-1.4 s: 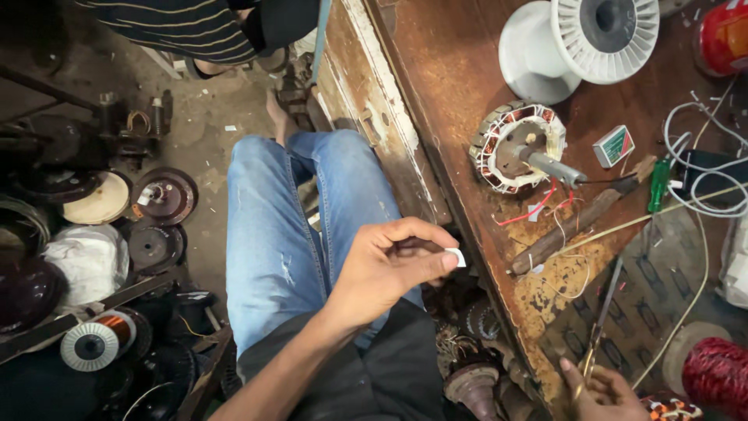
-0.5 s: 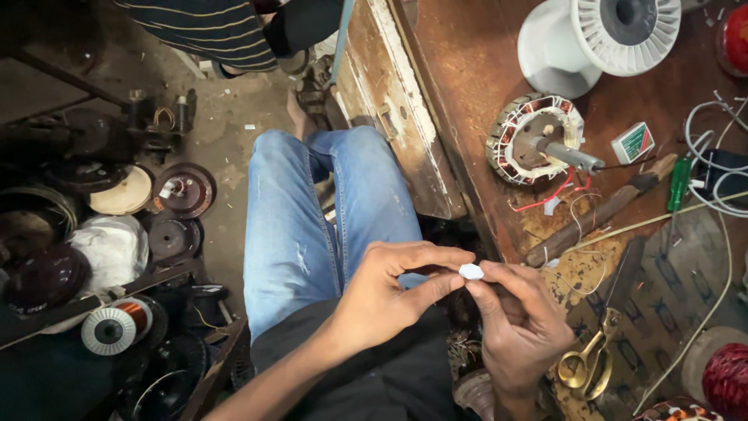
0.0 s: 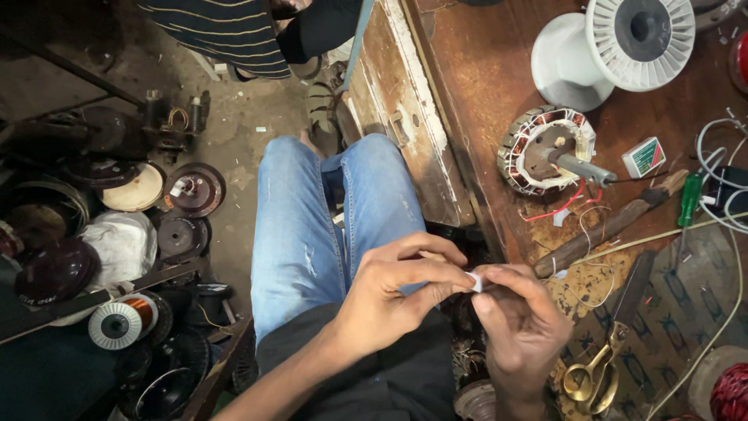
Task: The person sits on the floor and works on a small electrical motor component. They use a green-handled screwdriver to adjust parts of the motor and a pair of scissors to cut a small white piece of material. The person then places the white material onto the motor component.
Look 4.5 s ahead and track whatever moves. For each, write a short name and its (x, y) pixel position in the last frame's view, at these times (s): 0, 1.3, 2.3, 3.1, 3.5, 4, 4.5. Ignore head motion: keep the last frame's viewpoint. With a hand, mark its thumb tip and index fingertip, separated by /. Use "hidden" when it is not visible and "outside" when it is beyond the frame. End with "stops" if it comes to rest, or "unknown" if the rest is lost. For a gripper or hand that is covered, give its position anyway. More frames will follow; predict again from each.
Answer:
motor stator with metal shaft: (547, 150) (547, 150) (547, 150) (534, 215) (533, 222) stops
small white insulation paper piece: (475, 282) (465, 275) (558, 282) (589, 277) (585, 270) (593, 268) (604, 247)
left hand: (456, 287)/(466, 279) (449, 278)/(456, 261) (507, 212)/(528, 189) (579, 156)/(565, 169) (573, 164)/(555, 176) (585, 172)/(540, 185) (578, 151)/(563, 172)
right hand: (479, 297)/(492, 273) (467, 282)/(476, 268) (561, 290)/(572, 283) (593, 287)/(603, 283) (585, 273)/(600, 274) (591, 268)/(603, 270) (604, 252)/(617, 250)

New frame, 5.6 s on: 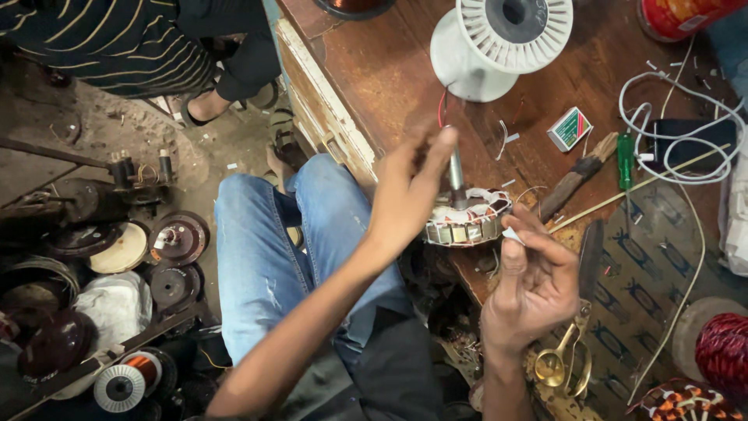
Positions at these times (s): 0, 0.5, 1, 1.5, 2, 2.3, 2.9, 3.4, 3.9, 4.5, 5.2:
motor stator with metal shaft: (465, 218) (460, 204) (455, 206) (452, 206) (451, 203) stops
small white insulation paper piece: (512, 235) (498, 219) (507, 216) (478, 226) (474, 220) (474, 218) (467, 217) (463, 214) (464, 211) (467, 207) (471, 211)
left hand: (460, 141)/(447, 124) (471, 235)/(469, 174) (465, 228)/(469, 186) (460, 229)/(464, 187) (460, 228)/(462, 186) (456, 229)/(458, 185) (456, 230)/(460, 185) (457, 229)/(460, 185) (457, 235)/(459, 178) (458, 230)/(456, 177) (461, 231)/(467, 177)
right hand: (512, 239)/(526, 235) (515, 217)/(523, 216) (515, 217)/(523, 219) (488, 227)/(487, 229) (487, 228)/(481, 224) (484, 224)/(477, 220) (481, 225)/(469, 218) (473, 220)/(465, 214) (474, 219)/(459, 211) (468, 212)/(460, 203) (476, 216)/(468, 210)

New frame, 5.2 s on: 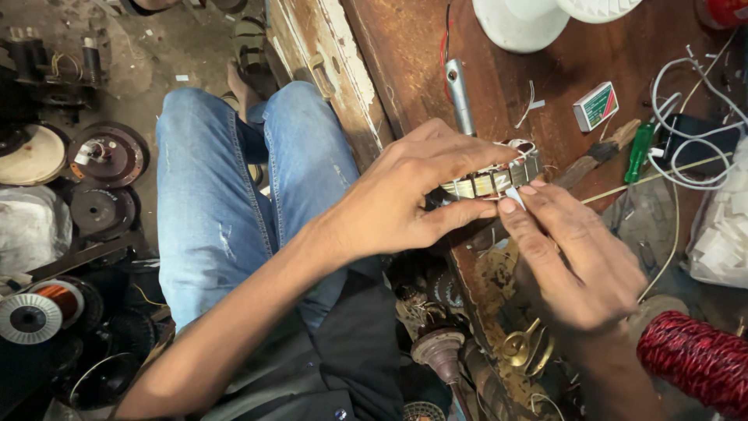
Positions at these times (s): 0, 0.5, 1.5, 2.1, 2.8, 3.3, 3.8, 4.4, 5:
motor stator with metal shaft: (487, 175) (484, 177) (485, 170) (493, 169) (488, 172) (489, 173) (478, 193) stops
small white insulation paper piece: (513, 195) (512, 196) (513, 185) (515, 184) (507, 186) (501, 189) (491, 213) stops
left hand: (491, 217)/(512, 152) (488, 216)/(513, 153) (493, 209)/(511, 150) (493, 212)/(514, 155) (490, 214)/(507, 154) (482, 217)/(508, 154) (465, 232)/(501, 171) (465, 238)/(500, 178) (469, 238)/(503, 180)
right hand: (516, 202)/(512, 194) (511, 206)/(511, 192) (519, 193)/(509, 188) (523, 202)/(513, 191) (524, 201)/(512, 190) (511, 199)/(516, 192) (485, 219)/(514, 182) stops

